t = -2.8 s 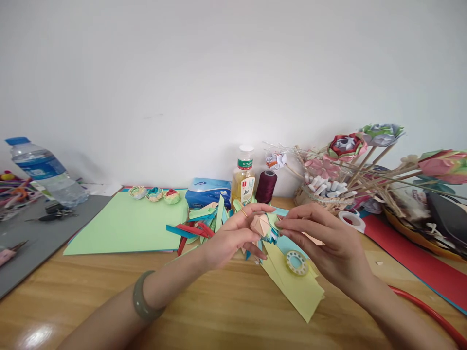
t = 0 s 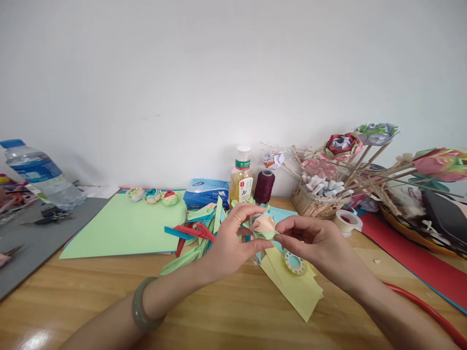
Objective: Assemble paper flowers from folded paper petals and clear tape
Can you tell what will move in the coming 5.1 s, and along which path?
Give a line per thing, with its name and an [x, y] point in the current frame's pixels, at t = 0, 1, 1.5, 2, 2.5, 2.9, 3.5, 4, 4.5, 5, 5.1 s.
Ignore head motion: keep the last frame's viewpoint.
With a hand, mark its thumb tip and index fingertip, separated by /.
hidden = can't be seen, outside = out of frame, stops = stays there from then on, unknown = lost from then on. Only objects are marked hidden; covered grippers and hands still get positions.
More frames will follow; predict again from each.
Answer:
left hand: [275, 243]/[265, 214] [263, 237]/[264, 214] [263, 235]/[261, 211] [266, 241]/[268, 215] [273, 244]/[268, 217] [272, 243]/[266, 217] [277, 246]/[269, 218] [275, 243]/[267, 215] [276, 246]/[270, 219] [275, 245]/[267, 216] [272, 240]/[265, 214]
right hand: [274, 235]/[275, 241] [270, 236]/[267, 238] [272, 231]/[269, 235] [267, 239]/[271, 239] [271, 235]/[276, 243] [275, 238]/[273, 245] [271, 245]/[283, 250] [273, 238]/[275, 249] [270, 245]/[282, 252] [269, 238]/[276, 248] [271, 234]/[271, 242]

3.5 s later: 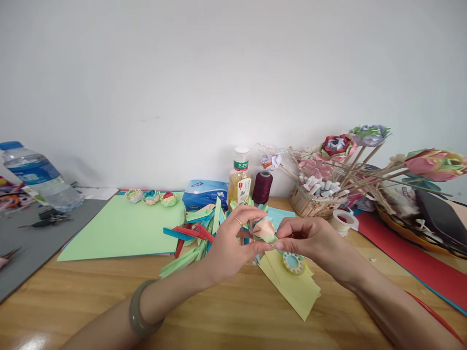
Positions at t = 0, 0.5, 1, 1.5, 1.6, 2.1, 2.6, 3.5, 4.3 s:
left hand: [275, 245]/[267, 218] [273, 243]/[265, 215] [274, 245]/[268, 219] [272, 244]/[265, 216] [270, 239]/[262, 214] [273, 243]/[266, 218] [273, 244]/[267, 220] [270, 245]/[268, 222] [266, 238]/[261, 212]
right hand: [268, 244]/[280, 249] [270, 237]/[273, 248] [268, 244]/[279, 251] [267, 237]/[274, 247] [269, 233]/[268, 241] [264, 240]/[276, 246] [259, 242]/[278, 247] [257, 244]/[278, 247] [272, 242]/[266, 235]

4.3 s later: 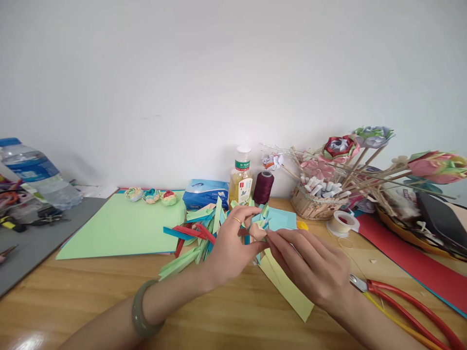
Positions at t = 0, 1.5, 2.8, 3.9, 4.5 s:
blue, green and peach paper flower: [258, 229] [254, 227] [256, 242] [265, 232] [263, 227]
left hand: [268, 239]/[263, 212] [270, 241]/[252, 213] [258, 251]/[256, 253] [255, 212]/[270, 223] [264, 229]/[269, 217]
right hand: [274, 243]/[268, 236] [277, 254]/[271, 256] [273, 250]/[276, 263] [273, 238]/[266, 218] [275, 232]/[272, 219]

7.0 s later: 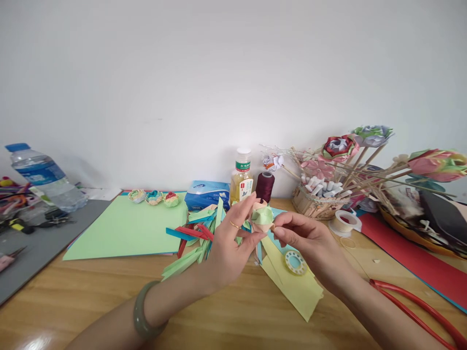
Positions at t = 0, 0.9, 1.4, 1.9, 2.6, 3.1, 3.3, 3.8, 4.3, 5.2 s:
blue, green and peach paper flower: [262, 218] [261, 221] [259, 222] [260, 222] [258, 219] [259, 222] [259, 221] [260, 225] stops
left hand: [261, 232]/[256, 195] [265, 230]/[262, 206] [264, 230]/[262, 209] [264, 231]/[262, 209] [261, 227]/[259, 207] [263, 230]/[260, 209] [264, 232]/[261, 209] [266, 235]/[260, 216] [265, 231]/[253, 216] [264, 232]/[252, 216]
right hand: [272, 228]/[274, 233] [270, 227]/[269, 236] [268, 231]/[266, 238] [271, 232]/[263, 236] [271, 228]/[268, 236] [267, 231]/[267, 237] [267, 230]/[266, 236] [271, 231]/[269, 238] [273, 223]/[273, 240] [267, 225]/[268, 237]

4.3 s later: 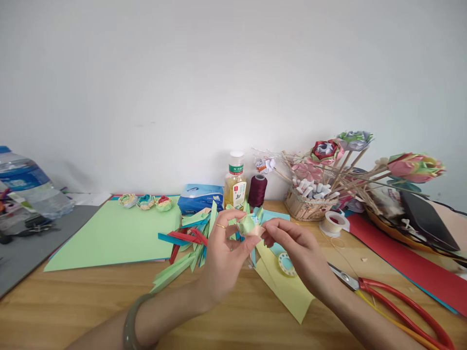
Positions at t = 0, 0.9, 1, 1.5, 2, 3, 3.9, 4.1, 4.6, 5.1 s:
left hand: [257, 233]/[245, 218] [256, 234]/[244, 218] [257, 234]/[245, 218] [259, 236]/[248, 220] [260, 236]/[249, 219] [259, 239]/[250, 220] [258, 235]/[247, 218] [258, 233]/[246, 219] [263, 245]/[253, 225] [259, 237]/[253, 219]
right hand: [264, 225]/[264, 242] [259, 227]/[260, 239] [260, 227]/[260, 239] [259, 233]/[261, 241] [261, 232]/[265, 240] [261, 236]/[262, 246] [262, 233]/[259, 242] [262, 233]/[261, 242] [260, 245]/[269, 252] [259, 242]/[271, 249]

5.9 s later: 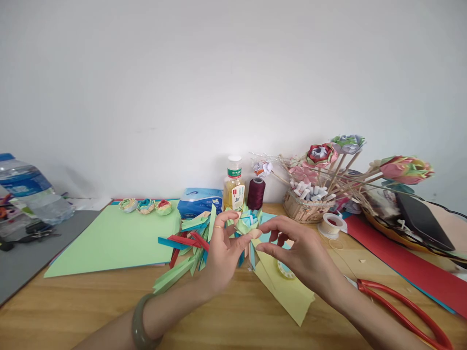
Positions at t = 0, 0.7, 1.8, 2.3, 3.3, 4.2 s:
left hand: [252, 232]/[239, 218] [252, 243]/[247, 223] [255, 241]/[235, 221] [252, 241]/[237, 226] [250, 237]/[231, 216] [250, 241]/[246, 212]
right hand: [257, 239]/[260, 237] [255, 237]/[264, 249] [265, 230]/[271, 255] [256, 233]/[263, 250] [256, 233]/[257, 237] [262, 232]/[264, 226]

